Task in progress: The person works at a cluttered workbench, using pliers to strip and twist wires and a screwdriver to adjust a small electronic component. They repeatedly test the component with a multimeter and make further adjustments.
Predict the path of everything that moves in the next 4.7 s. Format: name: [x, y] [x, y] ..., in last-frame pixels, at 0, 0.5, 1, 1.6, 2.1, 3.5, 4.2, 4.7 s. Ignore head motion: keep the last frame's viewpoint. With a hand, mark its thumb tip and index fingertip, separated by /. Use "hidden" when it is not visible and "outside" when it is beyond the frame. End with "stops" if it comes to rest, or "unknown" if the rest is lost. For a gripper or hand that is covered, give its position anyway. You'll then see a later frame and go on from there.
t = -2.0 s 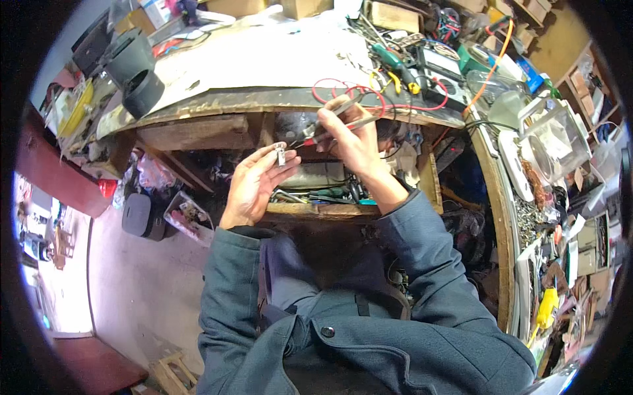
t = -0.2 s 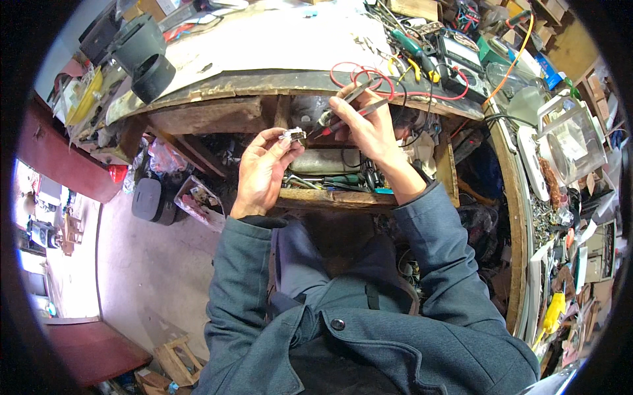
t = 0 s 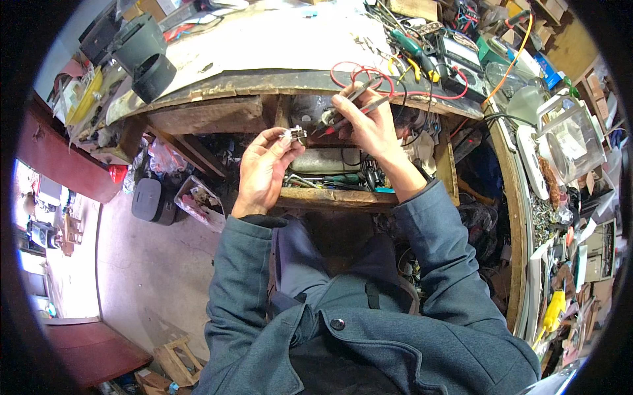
small metal switch component: [297, 134] [298, 136] [307, 140] [287, 131] [288, 137] [273, 150] stops
red and black multimeter probes: [343, 115] [356, 112] [400, 110] [464, 165] hidden hidden hidden hidden
left hand: [283, 138]/[284, 129] [286, 138]/[289, 124] [303, 141]/[303, 134] [289, 137]/[287, 128] [287, 146]/[283, 135] [274, 157]/[268, 145] stops
right hand: [336, 99]/[339, 104] [342, 96]/[344, 105] [388, 108]/[396, 110] [470, 176]/[467, 158] [361, 163]/[362, 159] [369, 189]/[370, 193] [377, 173]/[372, 170] [390, 155]/[388, 152]

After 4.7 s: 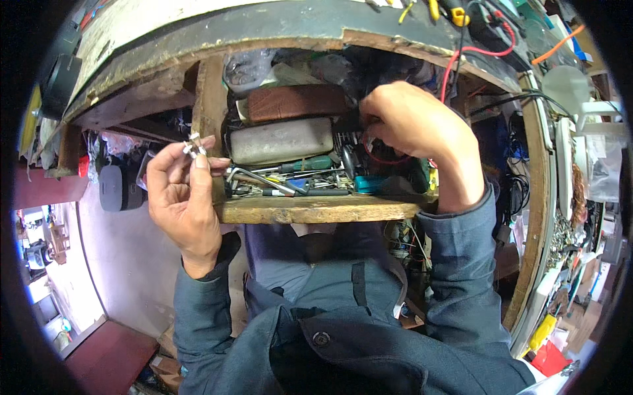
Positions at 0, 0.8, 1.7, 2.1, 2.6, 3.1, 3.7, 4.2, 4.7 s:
small metal switch component: [194, 146] [212, 127] [198, 119] [194, 124] [198, 117] [199, 118] [196, 121] [200, 121] [202, 119]
silver long-nose pliers: outside outside outside [332, 68] [241, 167] [230, 164] [214, 159] [215, 164] [218, 158]
left hand: [198, 156]/[187, 140] [215, 136]/[206, 127] [201, 129]/[205, 107] [199, 132]/[202, 113] [204, 132]/[197, 108] [213, 135]/[201, 104] [204, 135]/[197, 105] [205, 136]/[196, 107] [203, 130]/[200, 104]
right hand: [378, 124]/[375, 118] [339, 116]/[336, 116] outside [394, 56]/[355, 51] [283, 191]/[291, 177] [283, 189]/[284, 180] [270, 185]/[265, 181] [267, 191]/[263, 186] [272, 186]/[269, 178]

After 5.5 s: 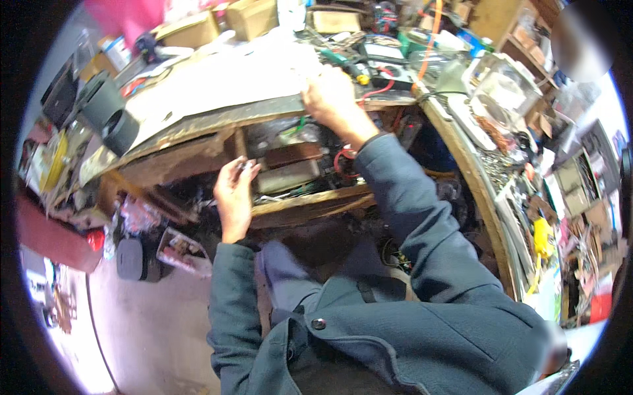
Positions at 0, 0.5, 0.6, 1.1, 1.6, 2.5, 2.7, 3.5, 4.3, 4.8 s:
small metal switch component: [243, 164] [242, 166] [243, 164] [251, 165] [265, 169] [267, 174] [266, 176] [268, 178] hidden hidden
red and black multimeter probes: hidden hidden hidden [415, 161] [353, 125] [301, 151] [297, 157] [304, 149] [326, 171] [339, 183]
left hand: [246, 167]/[246, 159] [248, 170]/[247, 163] [248, 170]/[248, 163] [256, 171]/[254, 162] [267, 173]/[265, 164] [273, 177]/[264, 168] [273, 180]/[264, 169] [274, 177]/[267, 172] [288, 178]/[290, 176] [296, 180]/[287, 190]
right hand: [306, 88]/[313, 80] [413, 151]/[406, 145] [407, 171]/[397, 160] [415, 165]/[420, 164] [354, 114]/[360, 111] [291, 141]/[290, 146] [287, 147]/[286, 152] [296, 143]/[295, 149] [296, 185]/[299, 174] outside

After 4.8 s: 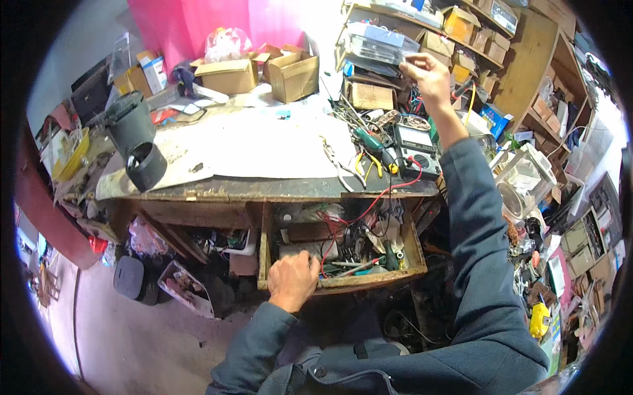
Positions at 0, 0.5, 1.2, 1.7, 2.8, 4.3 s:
black analog multimeter: [416, 151] [416, 151] [416, 151] [416, 151] [409, 150] [440, 144]
left hand: [315, 257]/[306, 264] [316, 264]/[308, 272] [306, 260]/[299, 266] [303, 262]/[292, 267] [309, 256]/[300, 264] [311, 254]/[301, 263]
right hand: [403, 64]/[404, 59] [381, 23]/[377, 19] [345, 70]/[337, 63] [290, 239]/[288, 234] [399, 140]/[413, 119] [433, 121]/[435, 125]

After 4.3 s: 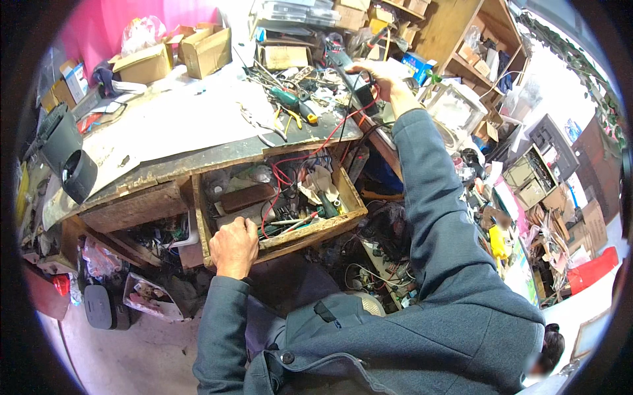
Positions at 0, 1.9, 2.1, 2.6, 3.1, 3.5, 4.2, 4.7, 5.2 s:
black analog multimeter: [358, 87] [345, 97] [343, 96] [335, 106] [316, 112] stops
green electric rotary tool: [286, 98] [286, 98] [286, 98] [286, 98] [288, 94] [293, 88] [308, 81] [303, 85] hidden
black and yellow screwdriver: [308, 114] [308, 114] [308, 114] [308, 114] [308, 114] [309, 103] [327, 88] hidden hidden
right hand: [348, 67]/[351, 71] [334, 93]/[349, 81] [331, 94]/[347, 83] [322, 99]/[335, 83] [282, 95]/[283, 88] [283, 93]/[286, 81] [295, 78]/[294, 64] [291, 94]/[281, 79] [292, 81]/[291, 82]

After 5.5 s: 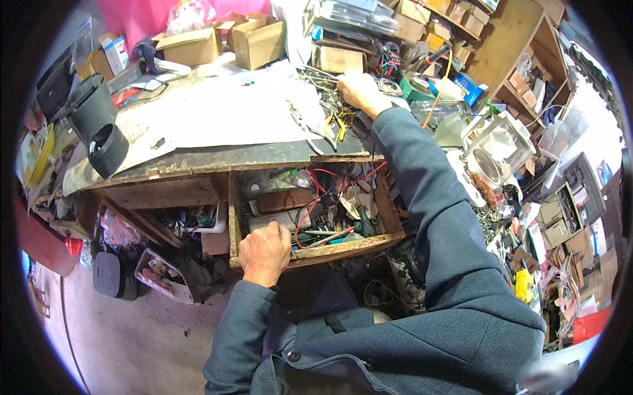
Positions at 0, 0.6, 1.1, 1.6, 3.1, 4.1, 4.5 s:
left hand: [281, 227]/[275, 235] [282, 227]/[275, 235] [282, 226]/[275, 235] [284, 225]/[277, 232] [242, 209]/[257, 212] [261, 221]/[259, 213] [262, 222]/[255, 213]
right hand: [344, 88]/[344, 90] [343, 89]/[343, 90] [343, 92]/[343, 89] [331, 87]/[332, 84] [266, 207]/[263, 203] [265, 209]/[264, 208] [266, 208]/[262, 211]

